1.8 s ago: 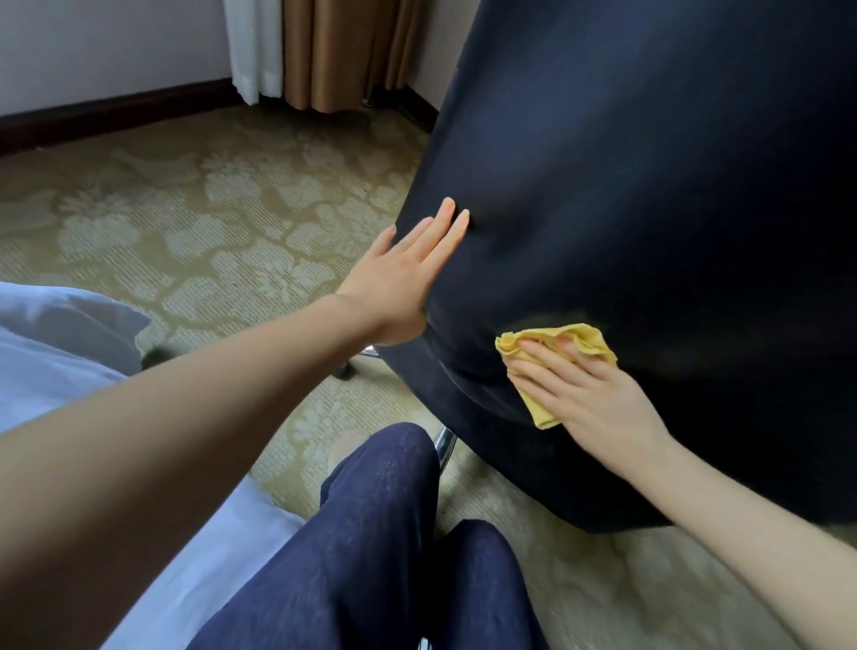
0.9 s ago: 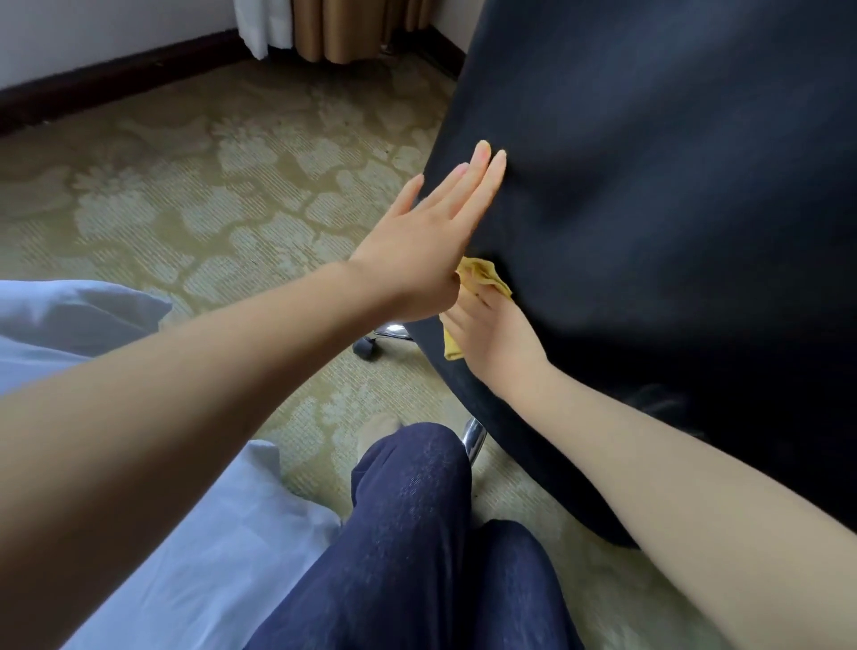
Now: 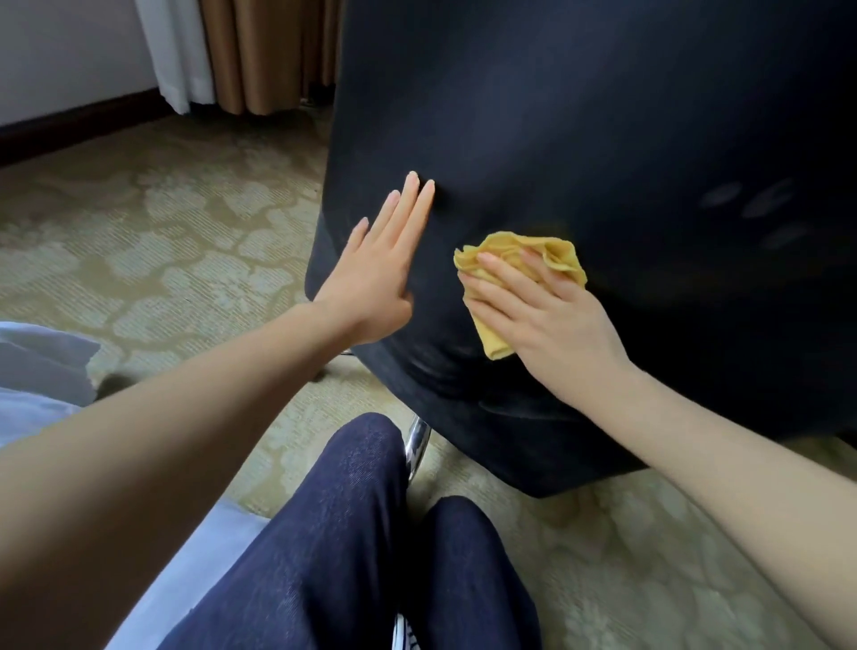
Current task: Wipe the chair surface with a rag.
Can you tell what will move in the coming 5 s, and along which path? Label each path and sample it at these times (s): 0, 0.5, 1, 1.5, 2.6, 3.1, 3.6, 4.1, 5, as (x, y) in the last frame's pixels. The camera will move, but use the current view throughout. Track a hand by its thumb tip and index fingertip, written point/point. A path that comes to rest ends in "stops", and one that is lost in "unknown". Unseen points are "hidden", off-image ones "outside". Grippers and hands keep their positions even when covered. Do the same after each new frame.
yellow rag: (517, 281) (429, 312) (489, 411) (590, 302) (591, 400) (840, 129) (538, 359) (635, 450) (579, 375)
left hand: (391, 286)/(425, 180) (378, 281)/(425, 178) (383, 285)/(422, 179) (406, 302)/(445, 195) (407, 311)/(440, 208) (457, 335)/(512, 237) (439, 326)/(506, 247) (443, 328)/(500, 235) (459, 348)/(460, 246)
right hand: (507, 317)/(475, 280) (415, 353)/(388, 303) (491, 438)/(456, 408) (580, 330)/(530, 285) (603, 416)/(551, 381) (750, 178)/(703, 104) (532, 379)/(500, 337) (664, 465)/(600, 431) (571, 393)/(529, 349)

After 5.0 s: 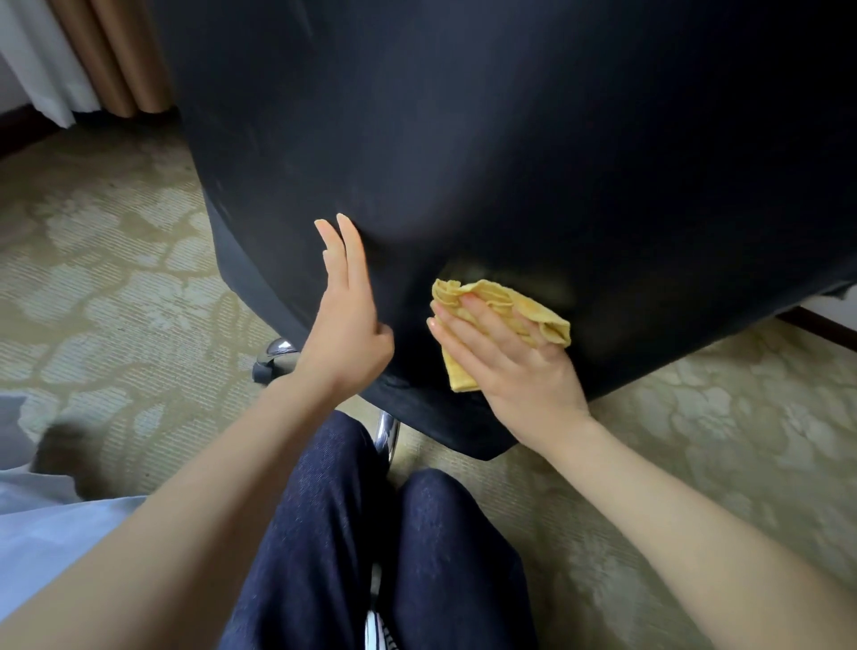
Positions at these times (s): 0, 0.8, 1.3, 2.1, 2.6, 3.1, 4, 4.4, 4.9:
yellow rag: (495, 326) (558, 392) (551, 245) (445, 418) (612, 376) (472, 266) (385, 405) (486, 438) (446, 336)
left hand: (370, 323)/(339, 212) (364, 323)/(340, 215) (361, 321)/(341, 211) (355, 327)/(336, 214) (353, 325)/(335, 219) (314, 325)/(338, 205) (298, 323)/(322, 218) (288, 323)/(325, 219) (281, 389)/(291, 314)
right hand: (492, 347)/(438, 309) (576, 407)/(524, 380) (528, 272)/(467, 230) (446, 442)/(412, 415) (625, 375)/(560, 368) (453, 291)/(426, 264) (383, 437)/(353, 407) (512, 471)/(465, 447) (436, 360)/(423, 337)

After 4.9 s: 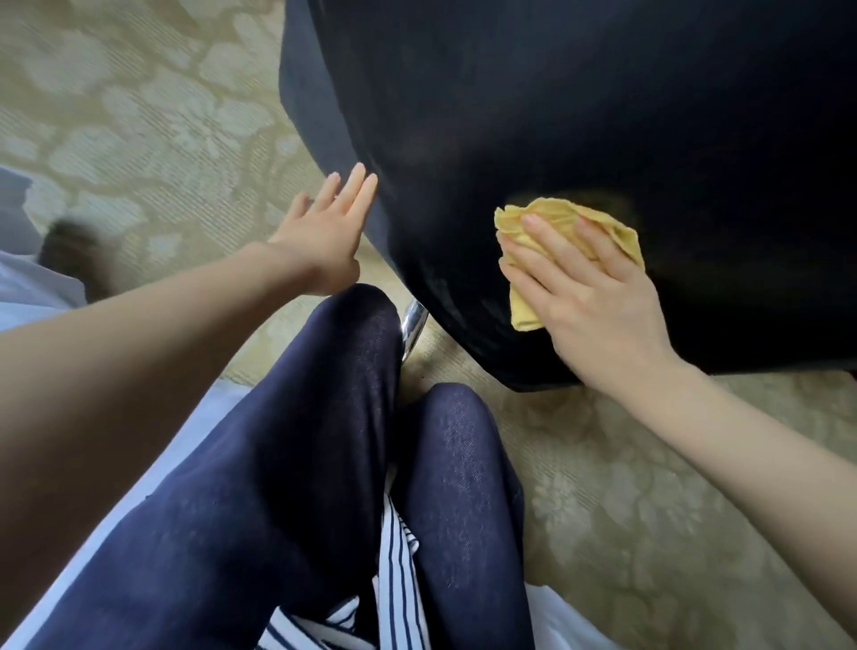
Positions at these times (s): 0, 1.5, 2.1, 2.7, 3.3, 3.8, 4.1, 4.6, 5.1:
yellow rag: (562, 251) (615, 371) (593, 161) outside (329, 116) (429, 200) (453, 118) (379, 166) (335, 194)
left hand: (338, 256)/(368, 169) (445, 261)/(415, 176) (387, 234)/(403, 166) (291, 137)/(273, 55) (269, 141)/(253, 71) outside outside unknown
right hand: (545, 276)/(526, 244) (646, 390)/(579, 352) (579, 186)/(529, 131) outside (317, 175)/(286, 125) (424, 227)/(409, 208) (431, 145)/(417, 127) unknown

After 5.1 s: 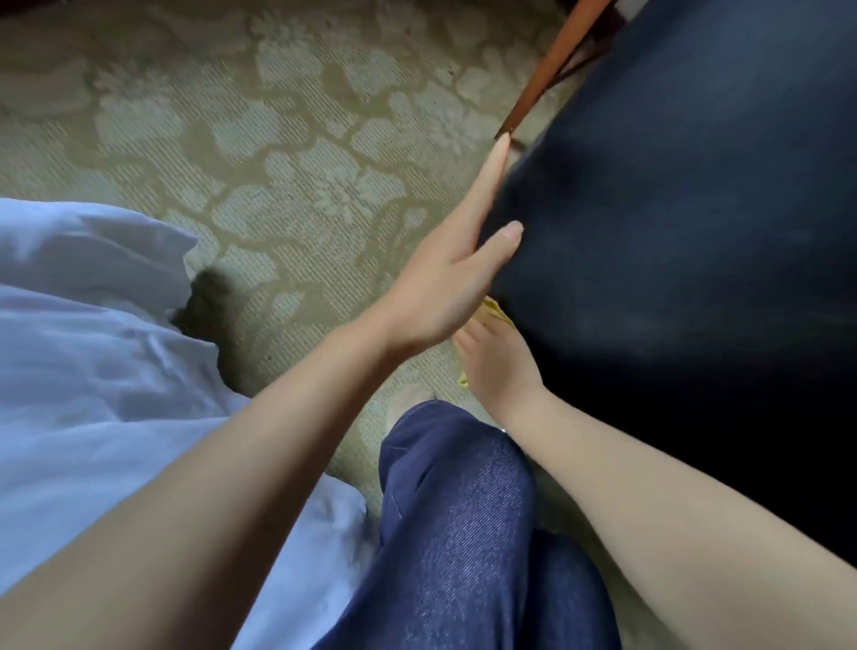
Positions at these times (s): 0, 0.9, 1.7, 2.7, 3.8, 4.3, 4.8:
yellow rag: (486, 322) (634, 293) (493, 350) outside hidden hidden hidden
left hand: (521, 224)/(512, 136) (456, 315)/(508, 227) (564, 226)/(537, 164) outside unknown
right hand: (456, 348)/(443, 314) (627, 352)/(600, 310) (476, 363)/(467, 325) outside unknown

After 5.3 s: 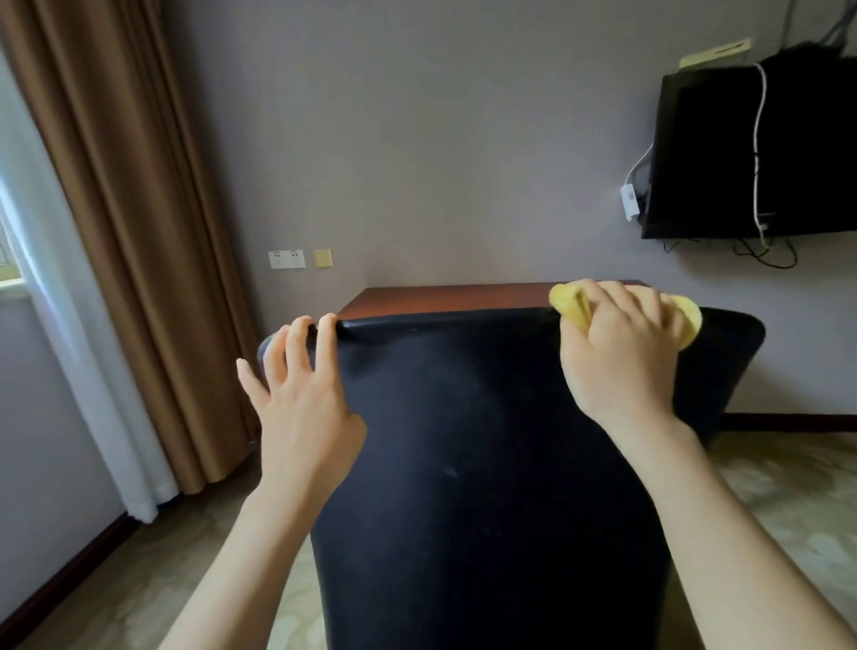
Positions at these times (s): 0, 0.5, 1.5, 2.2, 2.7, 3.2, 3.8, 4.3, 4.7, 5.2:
yellow rag: (623, 311) (333, 313) (595, 324) (579, 332) (532, 336) (587, 316) (666, 299) (680, 301) (740, 320) (687, 213)
left hand: (324, 416)/(323, 321) (269, 401)/(277, 323) (478, 317)/(476, 284) (469, 308)/(467, 329) (433, 291)/(443, 322) (533, 282)/(460, 274) (632, 292)/(546, 291) (625, 294)/(542, 292) (720, 283)/(658, 286) (688, 218)/(634, 202)
right hand: (578, 298)/(567, 304) (287, 332)/(299, 329) (611, 349)/(574, 290) (538, 312)/(528, 312) (501, 336)/(482, 330) (583, 334)/(529, 287) (682, 313)/(617, 289) (699, 308)/(624, 288) (750, 324)/(707, 319) (701, 183)/(669, 209)

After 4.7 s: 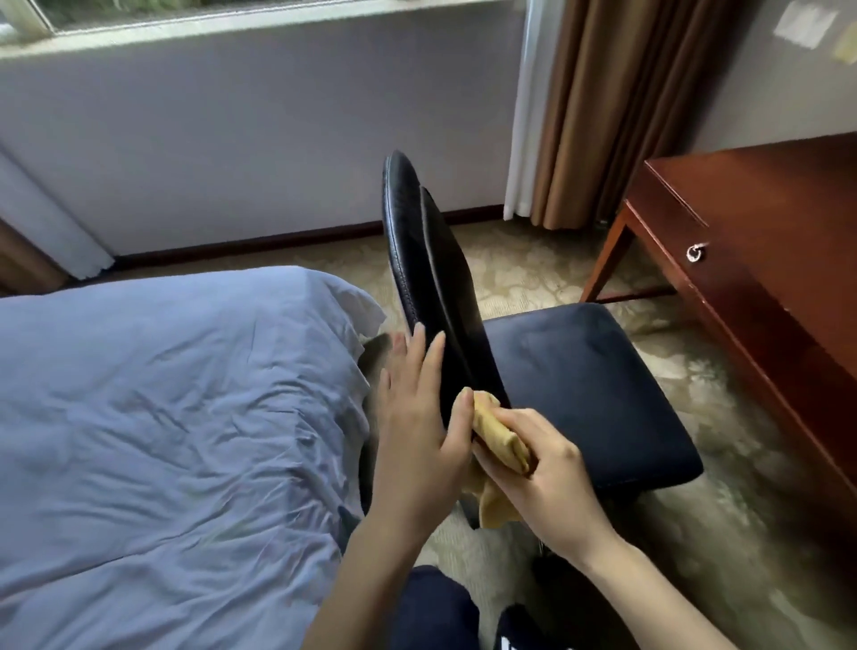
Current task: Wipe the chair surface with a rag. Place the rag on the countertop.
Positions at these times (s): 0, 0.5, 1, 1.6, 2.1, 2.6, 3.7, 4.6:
yellow rag: (498, 449) (660, 353) outside outside outside hidden hidden hidden
left hand: (466, 385)/(441, 326) (661, 362)/(627, 268) outside outside unknown
right hand: (471, 444)/(468, 402) (693, 335)/(628, 317) outside/(845, 327) outside unknown

